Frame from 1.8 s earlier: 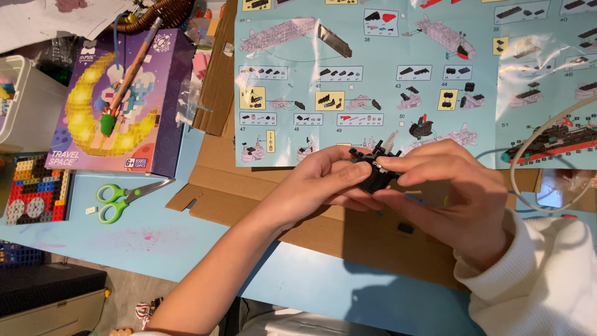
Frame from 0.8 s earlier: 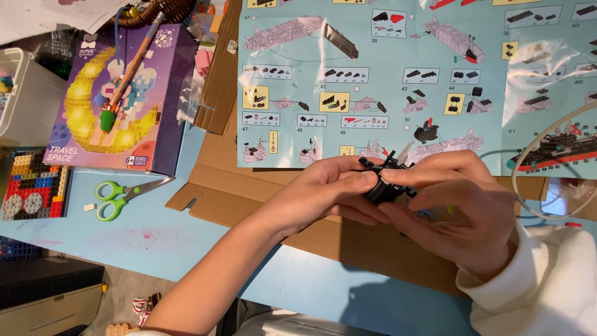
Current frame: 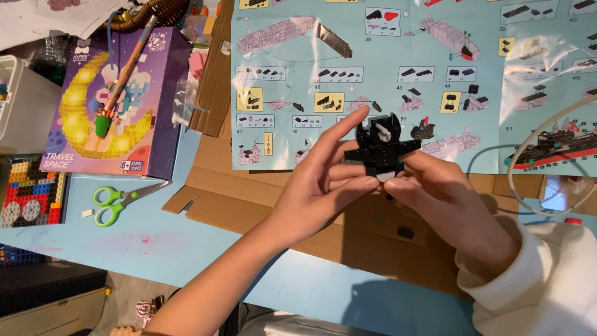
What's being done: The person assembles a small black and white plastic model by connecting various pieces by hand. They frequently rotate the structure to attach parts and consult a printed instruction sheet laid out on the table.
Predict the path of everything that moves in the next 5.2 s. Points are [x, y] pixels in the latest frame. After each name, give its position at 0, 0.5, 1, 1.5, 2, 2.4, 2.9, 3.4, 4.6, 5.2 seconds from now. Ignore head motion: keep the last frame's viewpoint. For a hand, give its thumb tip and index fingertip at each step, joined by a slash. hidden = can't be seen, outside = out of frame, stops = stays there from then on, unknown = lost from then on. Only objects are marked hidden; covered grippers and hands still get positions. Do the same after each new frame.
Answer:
black brick model with grey antennas: [381, 147] [381, 151] [378, 150] [377, 149] [375, 153] [378, 149] [384, 145] [386, 150] [388, 146] [425, 123]
left hand: [372, 182]/[364, 112] [377, 188]/[365, 121] [374, 184]/[363, 118] [373, 178]/[363, 117] [370, 181]/[365, 120] [381, 195]/[359, 105] [377, 177]/[376, 167] [364, 184]/[379, 175] [351, 167]/[365, 168] [380, 202]/[387, 217]
right hand: [393, 180]/[394, 188] [391, 180]/[380, 191] [396, 173]/[390, 197] [387, 177]/[413, 200] [386, 182]/[389, 198] [394, 173]/[389, 202] [395, 173]/[395, 197] [396, 174]/[395, 200] [392, 177]/[405, 203] [437, 148]/[406, 163]

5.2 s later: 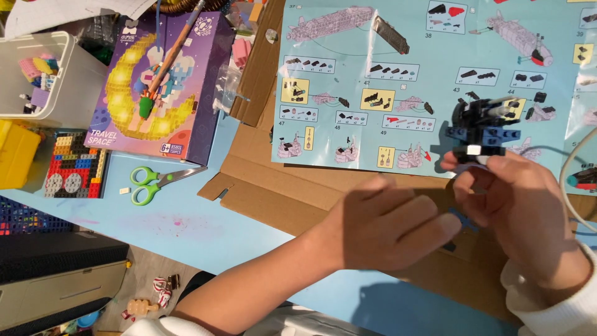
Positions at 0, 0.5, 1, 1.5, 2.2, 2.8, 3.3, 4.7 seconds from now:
black brick model with grey antennas: [480, 128] [476, 130] [439, 165] [440, 161] [388, 119] [434, 155] [439, 158] [431, 156]
small black rectangular piece: [449, 246] [449, 246] [449, 246] [449, 246] [434, 247] [455, 178] hidden hidden
left hand: [435, 209]/[439, 225] [433, 209]/[423, 198] [428, 198]/[424, 135] [422, 187]/[423, 121] [380, 144]/[356, 91] [417, 174]/[416, 118] [422, 181]/[421, 123] [415, 174]/[414, 121]
right hand: [492, 156]/[451, 168] [484, 159]/[446, 165] [467, 182]/[434, 204] [451, 190]/[451, 210] [445, 244]/[442, 249] [462, 182]/[459, 174] [459, 183]/[456, 177] [453, 185]/[448, 188]

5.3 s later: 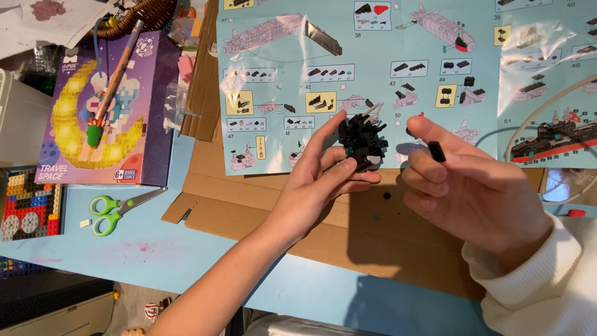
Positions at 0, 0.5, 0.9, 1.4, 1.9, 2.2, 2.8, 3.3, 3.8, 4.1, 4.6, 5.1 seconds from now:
black brick model with grey antennas: [362, 140] [377, 161] [376, 175] [373, 180] [370, 176] [368, 174] [367, 173] [322, 128] [324, 129] [333, 134] [369, 163] [368, 166]
small black rectangular piece: [436, 151] [423, 149] [424, 146] [421, 149] [422, 154] [401, 209] [394, 219] [387, 244] [389, 232] stops
tiny teal round piece: [376, 217] [376, 217] [376, 217] [376, 217] [376, 217] [376, 217] [376, 217] [376, 217] [380, 202] [382, 193] [387, 174] [386, 175]
left hand: [352, 161]/[343, 111] [359, 181]/[366, 130] [372, 196]/[374, 149] [357, 197]/[373, 150] [355, 193]/[371, 147] [354, 192]/[369, 146] [355, 192]/[368, 147] [320, 153]/[307, 108] [330, 157]/[307, 105] [344, 167]/[317, 101] [377, 199]/[364, 134] [376, 201]/[365, 138]
right hand: [443, 161]/[411, 125] [431, 150]/[413, 142] [433, 149]/[423, 141] [430, 151]/[420, 142] [431, 156]/[422, 148] [405, 205]/[401, 208] [402, 214]/[398, 211] [398, 244]/[394, 246] [386, 219]/[380, 218] [384, 213]/[380, 214] [395, 173]/[388, 165] [397, 172]/[386, 164]

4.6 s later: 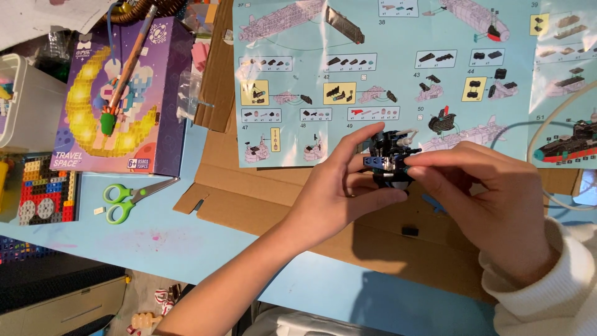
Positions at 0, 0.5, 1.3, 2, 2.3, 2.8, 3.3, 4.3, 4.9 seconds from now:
black brick model with grey antennas: [390, 159] [389, 162] [389, 163] [239, 78] [212, 77] [209, 78] [214, 77] [227, 85] [217, 80]
small black rectangular piece: [409, 231] [409, 231] [409, 231] [409, 231] [408, 232] [396, 217] stops
tiny teal round piece: [408, 171] [407, 171] [407, 169] [383, 202] stops
left hand: [398, 197]/[385, 127] [397, 199]/[387, 132] [397, 199]/[386, 134] [250, 100]/[214, 59] [225, 95]/[201, 62] [224, 99]/[190, 66] [234, 99]/[179, 53] [245, 114]/[193, 49] [233, 111]/[185, 56]
right hand: [417, 170]/[410, 161] [420, 169]/[409, 160] [421, 169]/[410, 162] [402, 210]/[397, 207] [416, 233]/[417, 229] [403, 216]/[400, 210] [403, 213]/[401, 211] [407, 216]/[402, 213] [410, 219]/[402, 214]

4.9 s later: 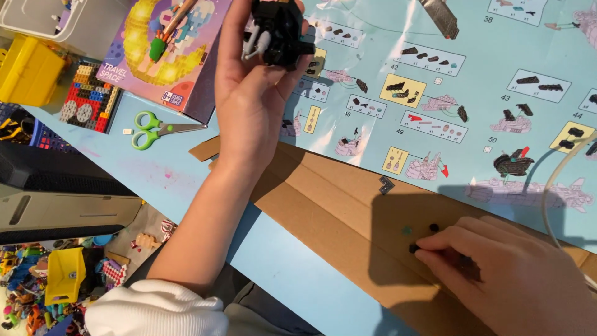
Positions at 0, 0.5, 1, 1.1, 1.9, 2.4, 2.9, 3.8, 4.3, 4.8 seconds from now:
black brick model with grey antennas: [277, 35] [262, 29] [231, 13] [228, 12] [224, 4] [223, 5] [220, 6] [213, 8] [217, 10] [363, 82]
small black rectangular piece: [414, 248] [415, 245] [419, 241] [418, 243] [417, 242] [420, 242] [423, 242] [427, 243] [427, 243] [412, 239]
left hand: [283, 74]/outside [267, 75]/outside [242, 52]/outside [242, 51]/outside [229, 31]/outside [226, 33]/outside [220, 35]/outside [219, 34]/outside [220, 33]/outside [341, 123]/[353, 39]
right hand: [430, 257]/[423, 249] [424, 246]/[426, 242] [427, 249]/[430, 247] [426, 251]/[429, 250] [422, 248]/[426, 248] [425, 251]/[427, 251] [432, 249]/[433, 246] [438, 251]/[435, 241] [436, 252]/[434, 241] [423, 248]/[419, 243]

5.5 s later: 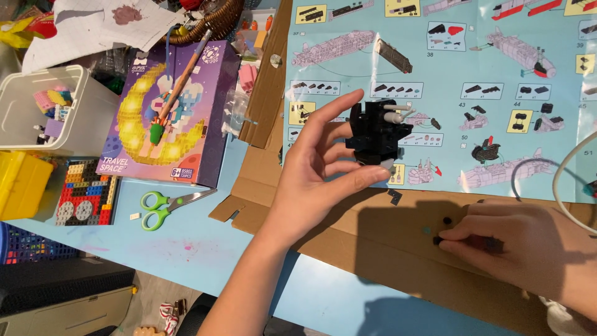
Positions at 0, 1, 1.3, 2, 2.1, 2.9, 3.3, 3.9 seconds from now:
black brick model with grey antennas: [378, 133] [374, 138] [375, 139] [361, 130] [352, 121] [265, 91] [262, 90] [254, 89]
left hand: [383, 174]/[359, 95] [390, 178]/[362, 112] [390, 177]/[363, 112] [379, 168]/[347, 100] [372, 159]/[333, 92] [271, 113]/[232, 88] [269, 112]/[234, 84] [260, 112]/[227, 87]

